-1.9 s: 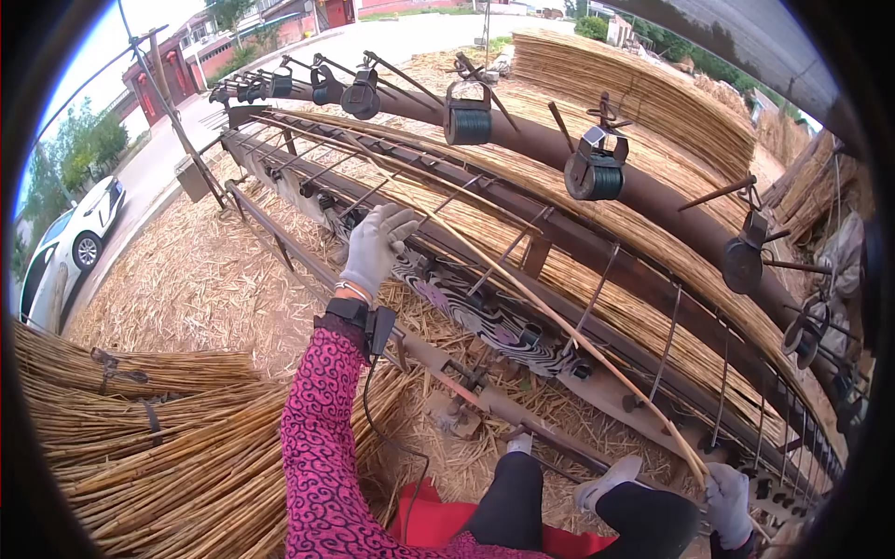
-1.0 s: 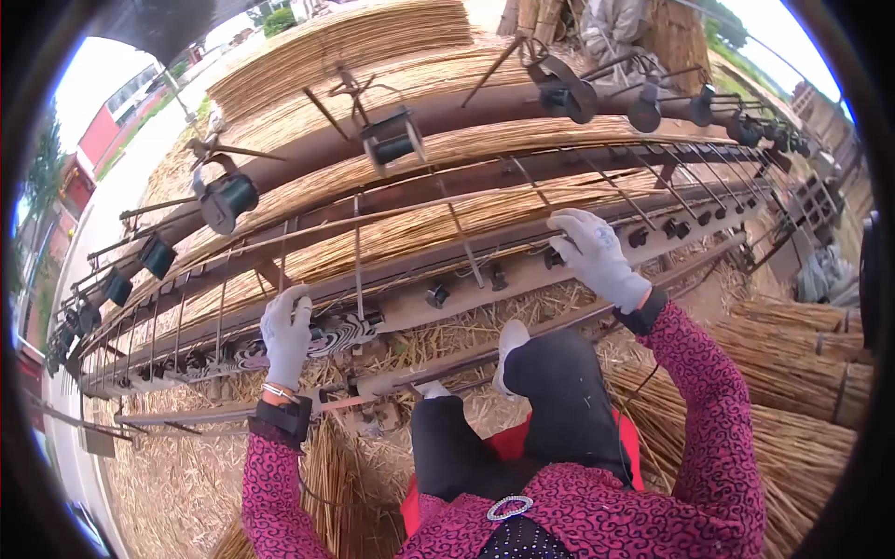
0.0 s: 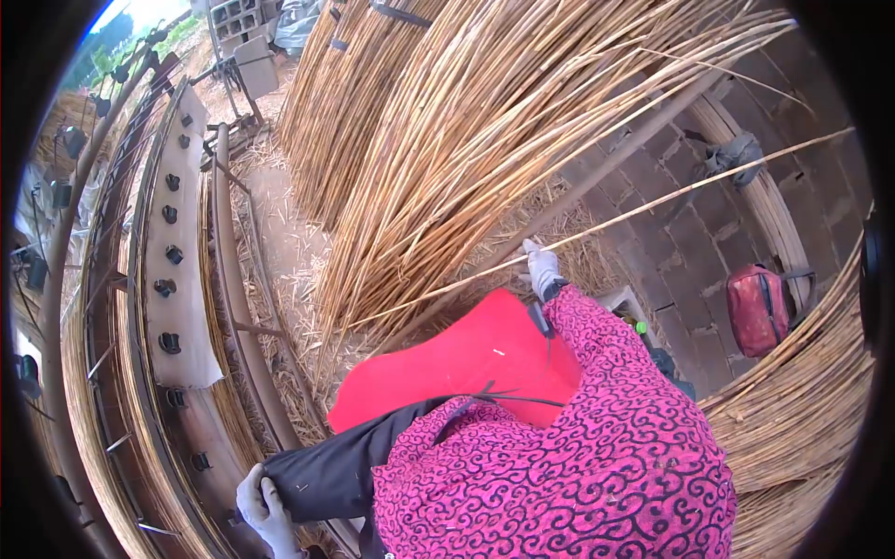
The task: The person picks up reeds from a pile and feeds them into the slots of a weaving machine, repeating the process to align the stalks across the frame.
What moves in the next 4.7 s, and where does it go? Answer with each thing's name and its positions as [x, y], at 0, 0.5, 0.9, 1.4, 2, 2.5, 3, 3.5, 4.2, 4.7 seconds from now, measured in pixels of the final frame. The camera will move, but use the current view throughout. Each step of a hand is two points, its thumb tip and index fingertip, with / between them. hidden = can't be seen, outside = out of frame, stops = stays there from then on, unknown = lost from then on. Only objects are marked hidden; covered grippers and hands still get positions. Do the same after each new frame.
small bunch of reeds: hidden [531, 106] [499, 138] [186, 352] hidden outside outside outside [222, 524] [162, 386]
left hand: [264, 483]/[257, 470] [265, 478]/[254, 469] [262, 480]/[253, 470] [325, 349]/[303, 316] unknown
right hand: [519, 242]/[519, 249] [476, 103]/[486, 103] [454, 139]/[446, 138] [158, 539]/[126, 491] outside/[273, 556] [281, 545]/[268, 539] [273, 480]/[268, 484] [292, 479]/[266, 472] outside [135, 331]/[143, 341]

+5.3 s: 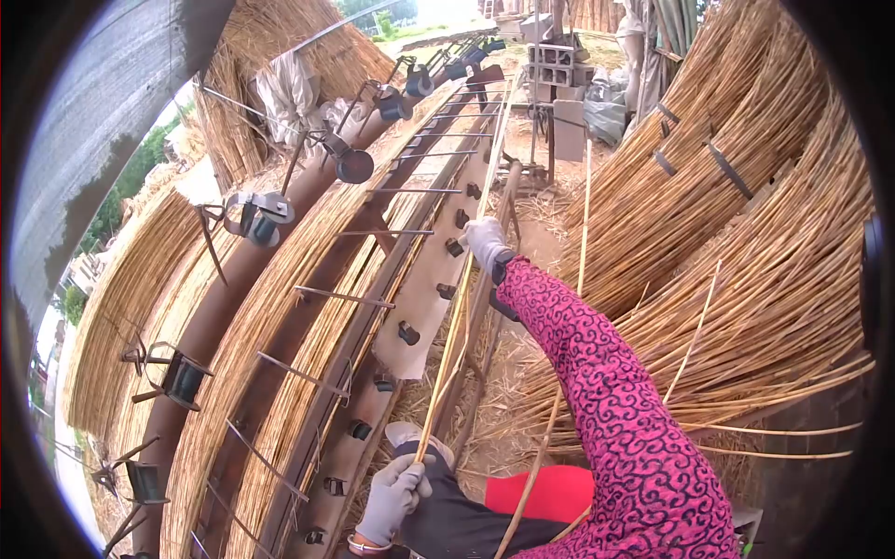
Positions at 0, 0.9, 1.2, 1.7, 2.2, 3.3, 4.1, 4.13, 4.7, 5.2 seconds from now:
small bunch of reeds: [464, 291] [481, 251] [475, 268] [481, 279] [478, 264] [270, 355] hidden hidden hidden hidden
pair of reed stalks: [551, 422] [551, 422] [551, 422] [551, 422] [551, 422] [551, 422] outside outside outside outside
left hand: [418, 466]/[431, 462] [479, 321]/[489, 313] [475, 325]/[485, 319] [480, 388]/[491, 390] [472, 355]/[487, 352] [271, 447]/[245, 419] outside outside unknown
right hand: [459, 241]/[469, 236] [473, 196]/[468, 201] [470, 222]/[462, 230] [471, 231]/[470, 238] [472, 211]/[476, 209] [335, 306]/[333, 299] [524, 542]/[531, 533] [520, 543]/[526, 534] outside outside

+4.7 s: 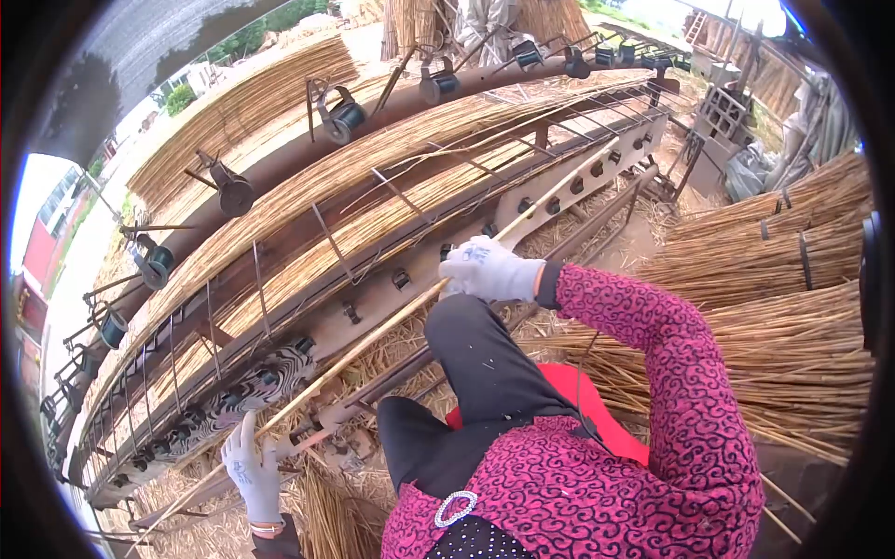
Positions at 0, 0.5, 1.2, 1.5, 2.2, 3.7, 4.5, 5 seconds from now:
pair of reed stalks: [385, 328] [282, 284] [180, 338] [200, 309] [282, 200] hidden hidden hidden
small bunch of reeds: hidden hidden hidden hidden hidden hidden [757, 406] [743, 392]
left hand: [268, 441]/[259, 424] [221, 370]/[231, 361] [168, 360]/[172, 357] [173, 336]/[181, 333] [172, 326]/[178, 319] [413, 300]/[414, 287] [473, 283]/[478, 274] [474, 283]/[479, 275]
right hand: [450, 288]/[456, 279] [337, 255]/[341, 251] [349, 228]/[356, 224] [322, 226]/[322, 223] [308, 220]/[308, 218] [644, 404]/[642, 414] [752, 386]/[753, 390] [741, 371]/[736, 378]

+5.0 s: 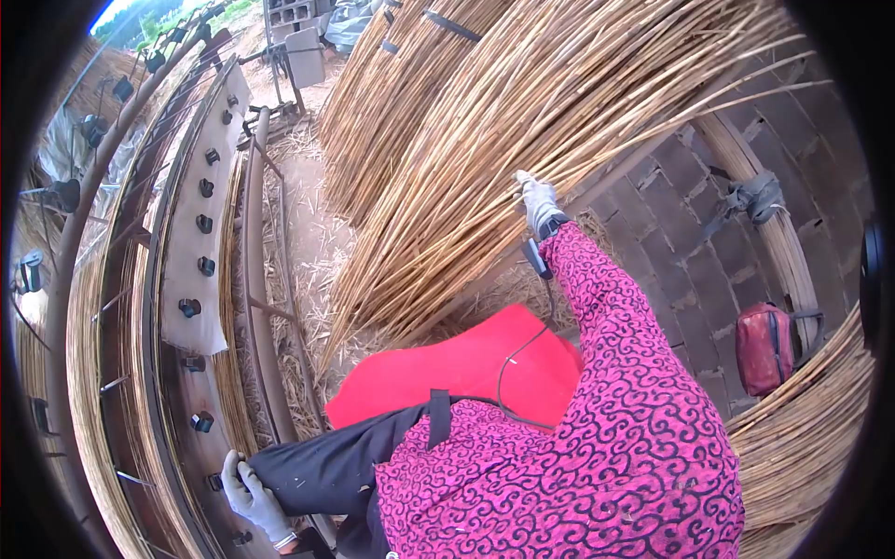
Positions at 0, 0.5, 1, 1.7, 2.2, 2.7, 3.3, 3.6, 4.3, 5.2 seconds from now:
small bunch of reeds: [538, 184] [601, 69] [106, 414] [239, 549] outside outside hidden hidden hidden hidden
left hand: [240, 466]/[232, 453] [240, 465]/[231, 453] [237, 383]/[213, 373] outside outside outside unknown
right hand: [515, 173]/[516, 182] [612, 12]/[590, 11] unknown

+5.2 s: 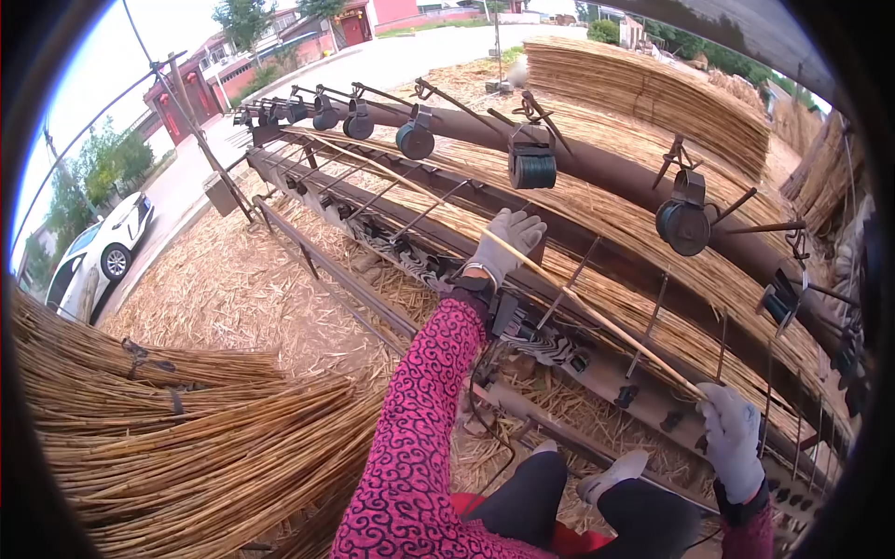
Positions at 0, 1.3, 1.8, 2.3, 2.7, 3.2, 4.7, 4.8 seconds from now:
small bunch of reeds: [552, 281] [763, 402] [802, 398] hidden hidden hidden hidden hidden
small bunch of reeds: hidden hidden hidden hidden hidden hidden [564, 411] [542, 415]
single reed stalk: hidden hidden hidden hidden hidden hidden [595, 383] [558, 372]
left hand: [501, 209]/[524, 210] [750, 372]/[753, 381] [759, 351]/[768, 360] [793, 454]/[790, 444] [721, 554]/[718, 554] [721, 551]/[721, 550] [640, 521]/[684, 504] [597, 493]/[651, 459]

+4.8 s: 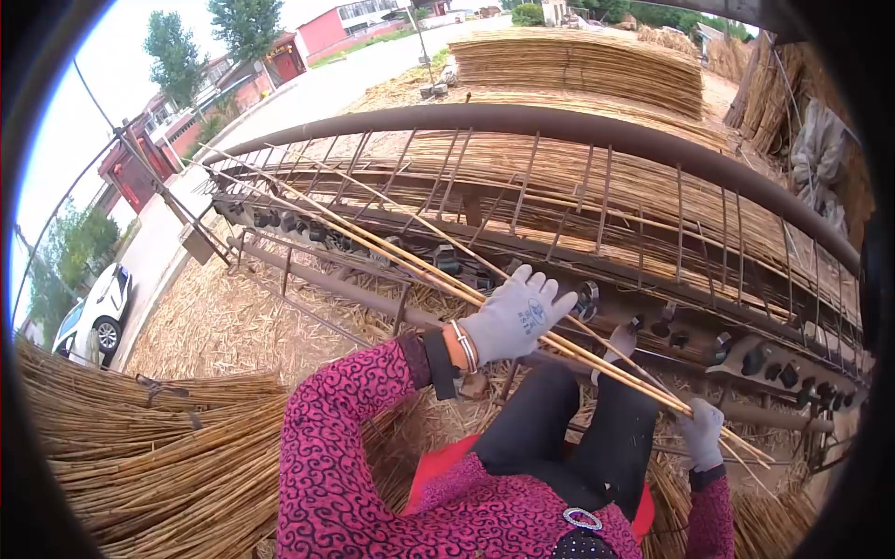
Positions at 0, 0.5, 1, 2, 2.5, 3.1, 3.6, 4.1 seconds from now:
small bunch of reeds: [482, 303] [543, 394] [655, 415] [790, 394] [796, 369] [802, 291] hidden hidden
single reed stalk: [475, 257] [541, 397] [738, 458] [784, 479] [784, 479] [784, 479] [746, 492] [788, 528]
left hand: [537, 342]/[570, 301] [516, 392]/[512, 383] [623, 405]/[620, 401] [648, 389]/[654, 382] [726, 371]/[725, 373] [723, 290]/[741, 268] [623, 450]/[628, 434] [706, 463]/[709, 467]
right hand: [679, 416]/[689, 414] [725, 445]/[733, 437] [665, 417]/[643, 426] [818, 386]/[813, 384] [810, 355]/[798, 362] [702, 465]/[710, 443] [670, 438]/[672, 437] [744, 510]/[754, 496]

